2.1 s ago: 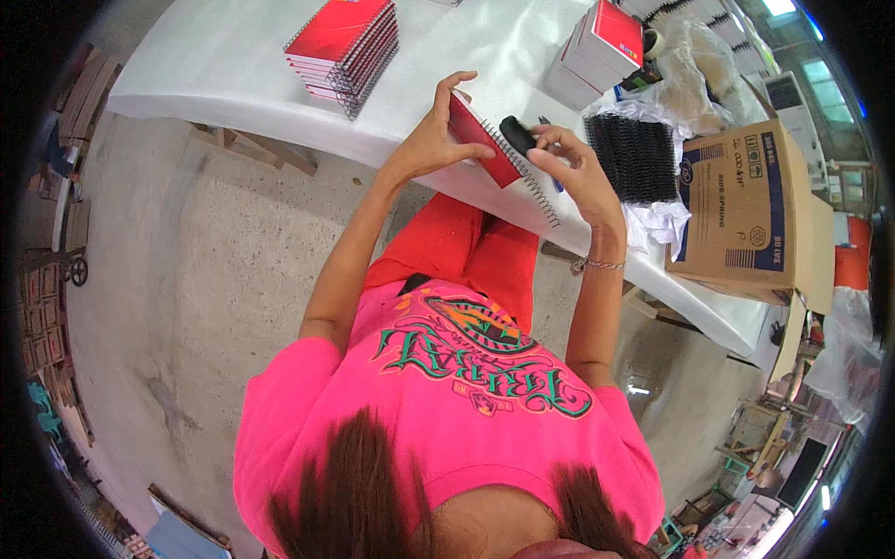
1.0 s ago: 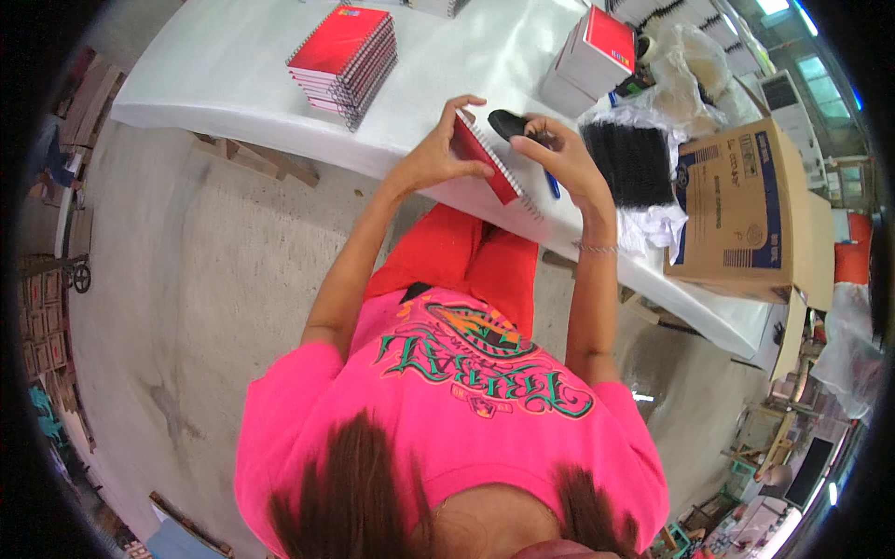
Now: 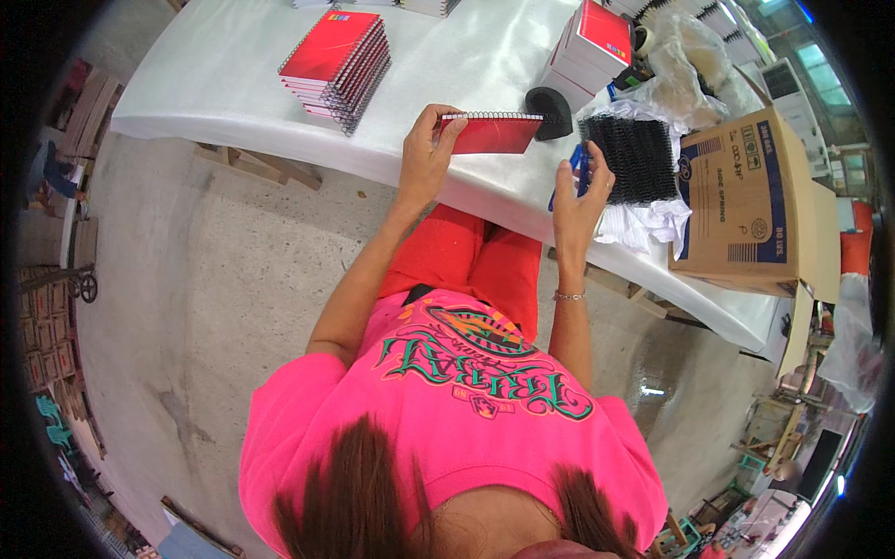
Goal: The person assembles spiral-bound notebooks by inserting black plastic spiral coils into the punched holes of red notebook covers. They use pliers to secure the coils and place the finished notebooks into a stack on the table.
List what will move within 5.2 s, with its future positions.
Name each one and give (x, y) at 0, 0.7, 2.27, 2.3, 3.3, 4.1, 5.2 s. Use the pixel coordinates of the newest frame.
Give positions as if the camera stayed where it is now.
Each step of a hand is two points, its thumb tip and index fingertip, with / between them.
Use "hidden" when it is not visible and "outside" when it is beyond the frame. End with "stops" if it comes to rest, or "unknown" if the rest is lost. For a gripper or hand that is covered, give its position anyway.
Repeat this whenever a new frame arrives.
red notebook: (491, 133) (495, 130) (327, 41) stops
red notebook: (606, 31) (606, 31) (606, 31) (606, 31) (606, 31) (632, 37) (480, 128)
blue-handled pliers: (579, 165) (464, 165) (563, 161) stops
black spiral coil: (491, 116) (493, 116) (300, 28) (301, 29) (308, 31) stops
left hand: (461, 121)/(457, 119) (452, 132)/(461, 118) (288, 52)/(283, 57) (287, 52)/(283, 57) (290, 46)/(267, 45) (520, 86)/(518, 79) (434, 116)/(458, 99)
right hand: (559, 167)/(586, 144) (458, 187)/(469, 147) (554, 170)/(563, 149) (554, 170)/(563, 149) (609, 43)/(611, 55) (626, 49)/(639, 49) (646, 187)/(657, 183)

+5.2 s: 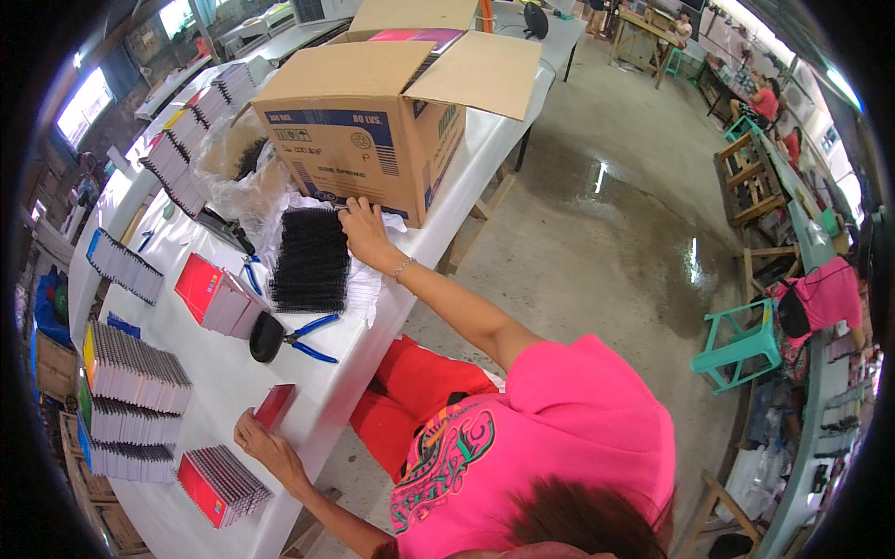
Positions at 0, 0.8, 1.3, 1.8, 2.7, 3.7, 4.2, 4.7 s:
red notebook: (274, 407) (265, 410) (263, 414) (267, 414) (265, 411) (266, 416) (261, 418) (271, 433)
black spiral coil: hidden hidden hidden hidden (283, 350) (290, 358) (291, 360) (314, 376)
left hand: (266, 432)/(253, 411) (287, 374)/(259, 393) (282, 375)/(264, 391) (292, 377)/(275, 393) (289, 374)/(271, 387) (282, 384)/(268, 386) (266, 402)/(243, 406) (277, 426)/(258, 431)
right hand: (347, 233)/(343, 220) (346, 227)/(344, 215) (344, 224)/(343, 215) (342, 221)/(342, 212) (285, 359)/(278, 348) (282, 375)/(278, 365) (275, 380)/(277, 371) (284, 346)/(267, 337)

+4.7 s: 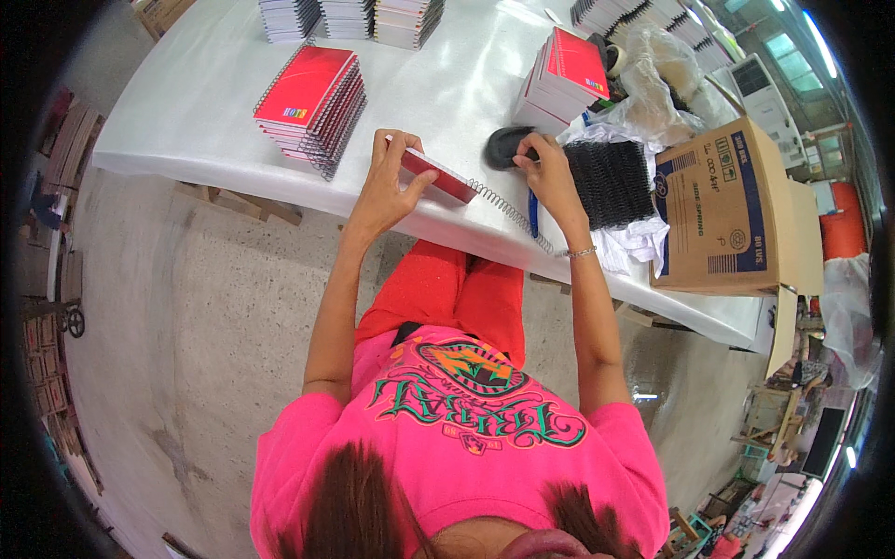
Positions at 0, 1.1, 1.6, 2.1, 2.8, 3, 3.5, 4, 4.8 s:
red notebook: (438, 175) (428, 170) (432, 171) (434, 171) (442, 177) (442, 179) (443, 179) (456, 165) (460, 168)
black oval rubber pad: (509, 147) (472, 157) (518, 172) (492, 183) (485, 169) (477, 174) (472, 162) (500, 142) (507, 149)
blue-handled pliers: (534, 208) (534, 208) (534, 208) (534, 208) (534, 208) (534, 208) (534, 208) (534, 208) (481, 199)
black spiral coil: (515, 215) (505, 213) (508, 221) (497, 213) (479, 195) (475, 194) (465, 187) (460, 151) (461, 151)
left hand: (434, 174)/(416, 149) (432, 175)/(412, 139) (452, 188)/(407, 114) (452, 190)/(402, 112) (457, 195)/(418, 114) (456, 194)/(420, 114) (455, 196)/(423, 116) (450, 164)/(421, 129) (432, 163)/(435, 149)
right hand: (515, 162)/(520, 142) (476, 197)/(484, 169) (545, 189)/(530, 178) (511, 201)/(509, 189) (492, 198)/(498, 187) (493, 196)/(494, 185) (490, 178)/(489, 173) (500, 149)/(522, 128) (465, 225)/(490, 180)

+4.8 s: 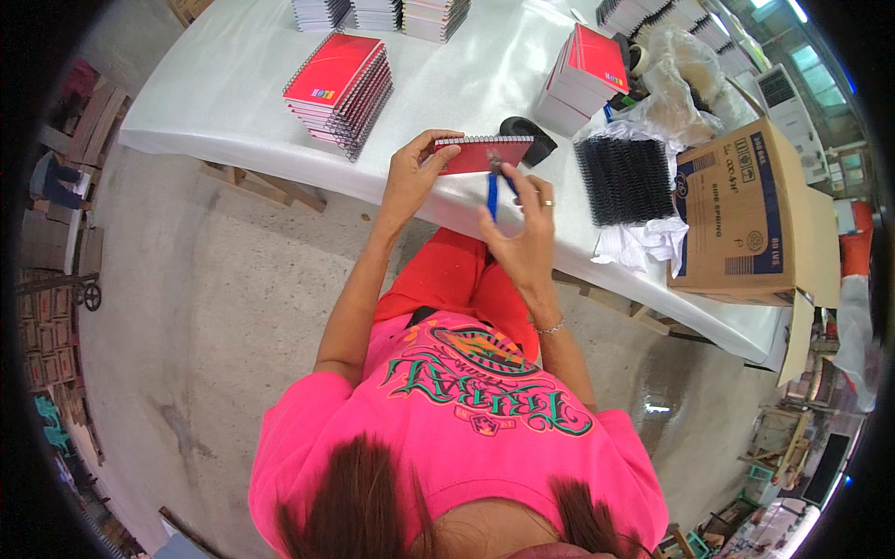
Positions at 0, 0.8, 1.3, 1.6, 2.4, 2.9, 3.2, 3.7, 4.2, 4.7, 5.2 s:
red notebook: (482, 155) (486, 158) (489, 159) (463, 154) (306, 41) (336, 71) (335, 75) (333, 64) stops
red notebook: (598, 57) (598, 57) (598, 57) (598, 57) (598, 57) (598, 57) (598, 57) (598, 57) (582, 46) (474, 139) (455, 154)
blue-handled pliers: (501, 184) (451, 189) (466, 198) (530, 191) (558, 181) (557, 181) (557, 181) (566, 185) stops
black spiral coil: (484, 140) (486, 146) (489, 145) (459, 130) (331, 18) hidden hidden hidden (309, 61) stops
left hand: (455, 150)/(459, 137) (444, 159)/(459, 140) (443, 161)/(458, 143) (426, 155)/(426, 130) outside (390, 36)/(394, 50) (386, 39)/(393, 51) (428, 25)/(431, 27) (491, 86)/(491, 52) (456, 138)/(477, 121) (472, 166)/(472, 146)
right hand: (484, 211)/(511, 168) (444, 215)/(460, 170) (481, 185)/(451, 190) (521, 203)/(526, 179) (544, 188)/(561, 169) (543, 188)/(559, 169) (544, 187)/(560, 170) (615, 69)/(618, 77) (597, 77)/(607, 72) (654, 188)/(667, 181) (651, 201)/(661, 195)

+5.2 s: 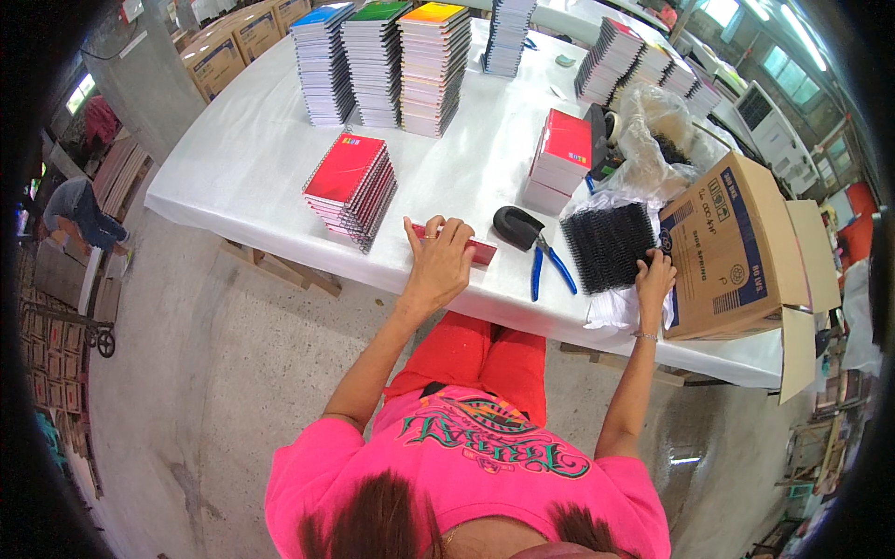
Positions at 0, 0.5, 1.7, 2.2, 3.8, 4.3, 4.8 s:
black spiral coil: hidden hidden (654, 239) (654, 240) (532, 254) (520, 255) (521, 260)
left hand: (470, 253)/(468, 235) (497, 256)/(470, 241) (497, 256)/(476, 241) (496, 256)/(475, 242) (502, 258)/(490, 246) stops
right hand: (641, 262)/(650, 254) (640, 263)/(646, 254) (643, 264)/(648, 257) (651, 266)/(653, 258) (530, 260)/(532, 252) (517, 254)/(515, 247) (514, 260)/(512, 255)

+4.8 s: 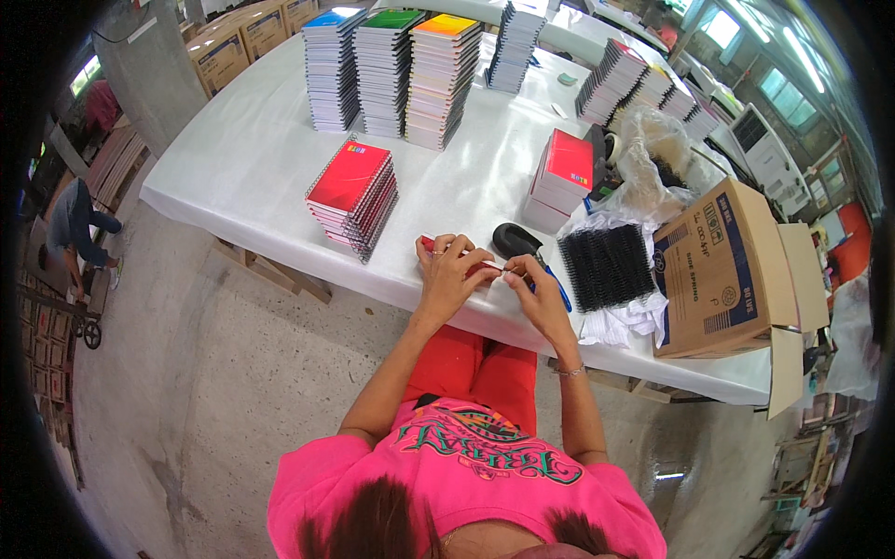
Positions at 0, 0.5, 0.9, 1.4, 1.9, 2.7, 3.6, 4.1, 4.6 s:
black spiral coil: (519, 277) (516, 272) (519, 269) (516, 274) (516, 274) (508, 265) (517, 280) (505, 290) (512, 302)
right hand: (511, 276)/(510, 271) (511, 270)/(514, 261) (515, 264)/(516, 255) (511, 274)/(509, 265) (509, 276)/(507, 272) (498, 264)/(503, 260) (498, 268)/(500, 265) (510, 272)/(517, 241) (502, 288)/(511, 255)

